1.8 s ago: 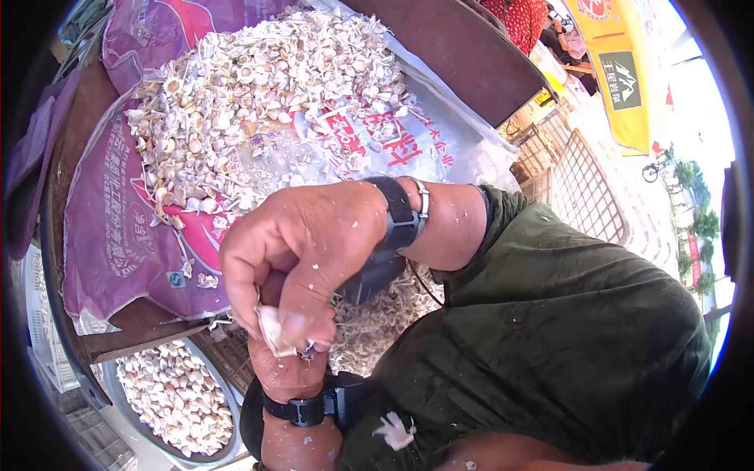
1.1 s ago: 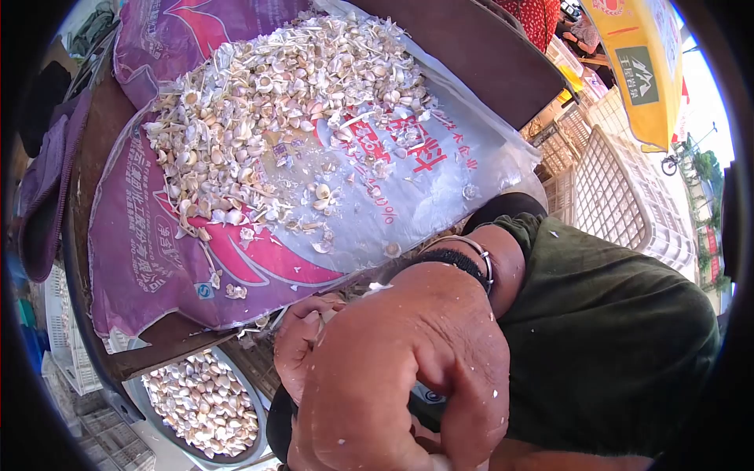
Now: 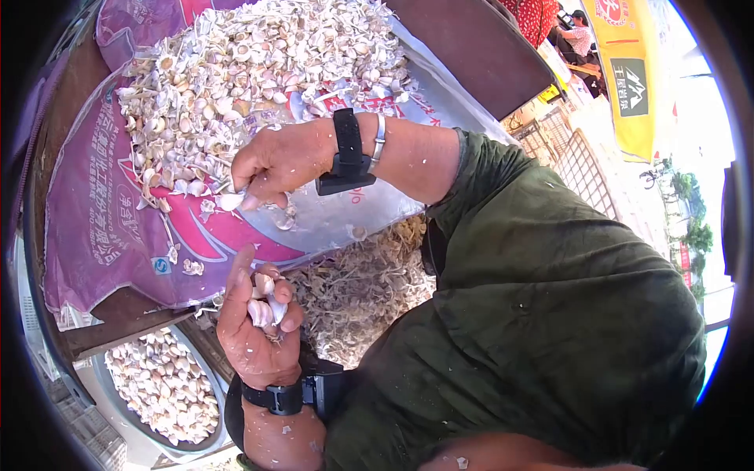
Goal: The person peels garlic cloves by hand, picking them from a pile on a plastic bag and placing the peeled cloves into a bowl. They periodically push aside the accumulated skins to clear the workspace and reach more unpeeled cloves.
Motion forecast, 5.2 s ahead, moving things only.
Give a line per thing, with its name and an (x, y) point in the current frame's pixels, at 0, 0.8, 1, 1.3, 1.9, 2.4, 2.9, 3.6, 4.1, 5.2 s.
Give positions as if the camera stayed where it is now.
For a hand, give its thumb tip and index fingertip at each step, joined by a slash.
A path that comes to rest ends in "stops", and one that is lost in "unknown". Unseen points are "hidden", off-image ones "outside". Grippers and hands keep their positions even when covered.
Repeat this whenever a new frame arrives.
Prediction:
handful of garlic cloves: (265, 306) (291, 361) (295, 402) (167, 419) hidden hidden hidden hidden hidden hidden
pinkish garlic clove: (249, 201) (310, 334) hidden hidden hidden hidden hidden hidden hidden hidden
left hand: (234, 275)/(254, 254) (264, 336)/(286, 313) (265, 388)/(279, 356) (146, 418)/(149, 382) (151, 400)/(161, 392) (236, 272)/(250, 267) (256, 258)/(268, 255) (269, 251)/(277, 247) (278, 253)/(286, 249) (390, 304)/(395, 302)
right hand: (250, 201)/(257, 194) (329, 331)/(326, 319) (347, 341)/(346, 333) (379, 307)/(374, 304) (374, 278)/(367, 274) (227, 206)/(208, 170) (284, 134)/(268, 138) (241, 107)/(224, 105) (259, 153)/(247, 155) (398, 303)/(381, 296)

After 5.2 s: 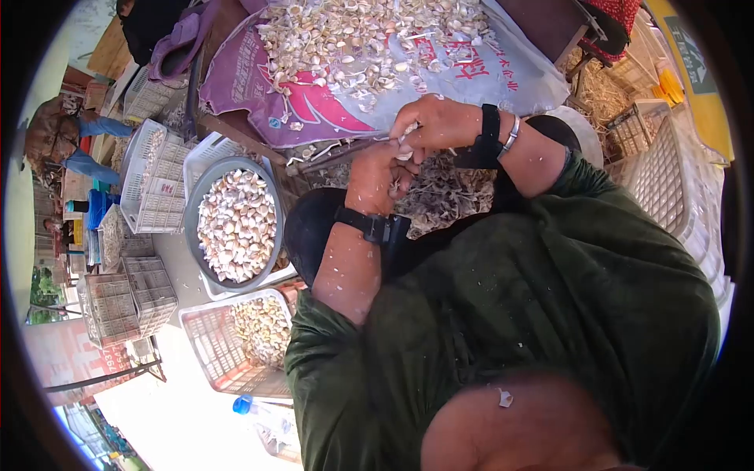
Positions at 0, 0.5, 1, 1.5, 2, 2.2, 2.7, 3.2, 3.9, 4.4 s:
garlic clove with dry stem: (404, 147) (415, 169) (461, 177) (471, 160) (479, 156) (472, 140) (580, 297) (457, 174) (410, 137) (381, 139)
left hand: (400, 141)/(411, 150) (403, 163)/(416, 170) (443, 171)/(456, 180) (450, 151)/(470, 155) (455, 153)/(467, 161) (432, 140)/(454, 156) (414, 135)/(414, 129) (422, 136)/(409, 126) (394, 117)/(414, 126) (381, 127)/(385, 124)
right hand: (409, 146)/(401, 141) (433, 187)/(410, 140) (470, 202)/(458, 177) (495, 182)/(461, 143) (489, 187)/(480, 166) (485, 162)/(468, 137) (616, 308)/(553, 327) (628, 349)/(542, 389) (420, 133)/(409, 130) (402, 71)/(397, 70)

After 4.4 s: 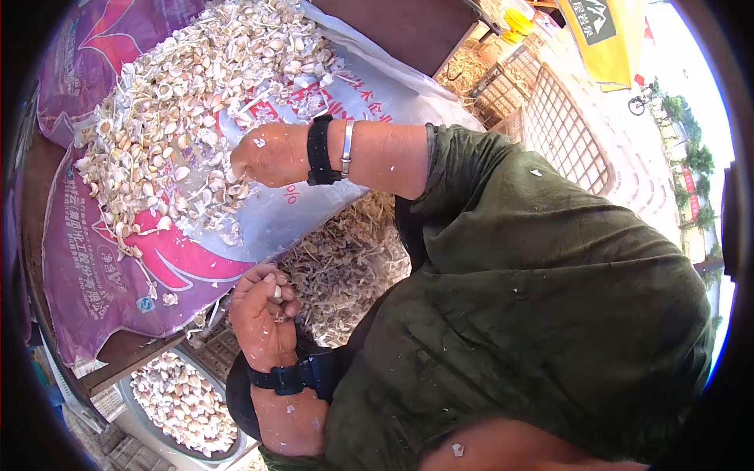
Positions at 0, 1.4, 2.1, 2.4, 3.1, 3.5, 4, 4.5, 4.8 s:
handful of garlic cloves: hidden (250, 316) (258, 309) (259, 309) (261, 309) (262, 309) (266, 313) stops
small pale garlic clove: hidden hidden hidden (284, 444) (313, 427) hidden hidden hidden hidden
left hand: (268, 277)/(269, 268) (227, 290)/(242, 291) (243, 284)/(250, 275) (255, 285)/(264, 276) (227, 289)/(262, 277) (240, 282)/(270, 278) (244, 286)/(261, 281) (246, 285)/(262, 276) (263, 282)/(281, 274)
right hand: (253, 176)/(247, 175) (278, 214)/(280, 211) (212, 163)/(213, 165) (292, 415)/(265, 419) (307, 399)/(281, 400) (219, 134)/(219, 134) (237, 142)/(236, 140) outside unknown

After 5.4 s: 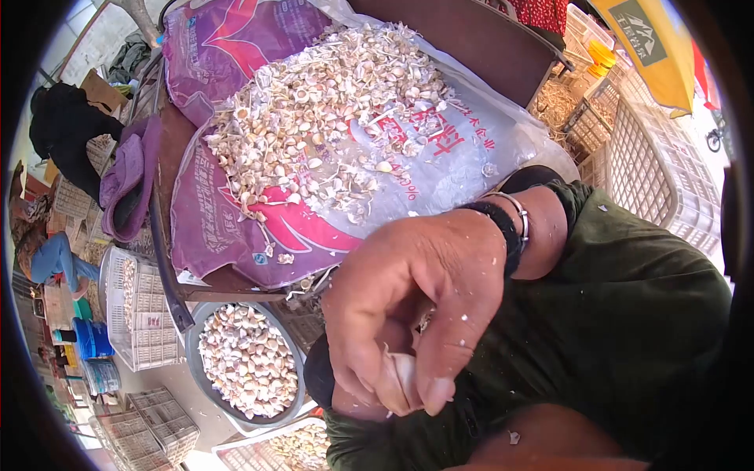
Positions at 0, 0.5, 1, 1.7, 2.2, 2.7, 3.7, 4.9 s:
handful of garlic cloves: (378, 272) (375, 270) (382, 300) hidden hidden hidden hidden hidden
large garlic clove: (398, 382) (374, 240) (379, 273) hidden hidden hidden hidden hidden
white garlic clove: hidden hidden hidden hidden hidden hidden (368, 263) (370, 283)
left hand: (358, 258)/(377, 258) (348, 243)/(368, 239) (363, 266)/(381, 262) (227, 366)/(233, 342) (302, 258)/(320, 250) (331, 243)/(343, 238) (351, 260)/(364, 248) (355, 267)/(366, 261)
right hand: (443, 395)/(381, 382) (382, 245)/(372, 240) (393, 278)/(391, 265) (393, 285)/(387, 279) (344, 186)/(342, 184) (334, 183)/(331, 183) (317, 162)/(313, 160) (487, 398)/(461, 405)

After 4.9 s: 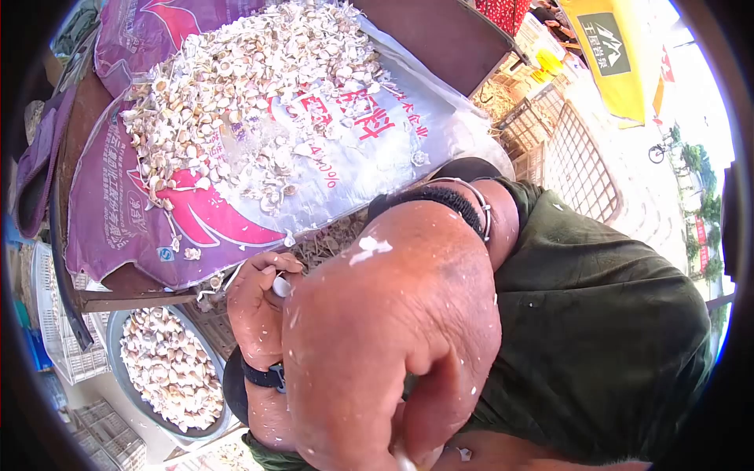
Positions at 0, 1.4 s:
white garlic clove: (282, 286) (261, 271)
cream garlic clove: (404, 460) (250, 259)
left hand: (263, 268)/(277, 260) (234, 243)/(256, 237)
right hand: (451, 456)/outside (235, 181)/(225, 173)

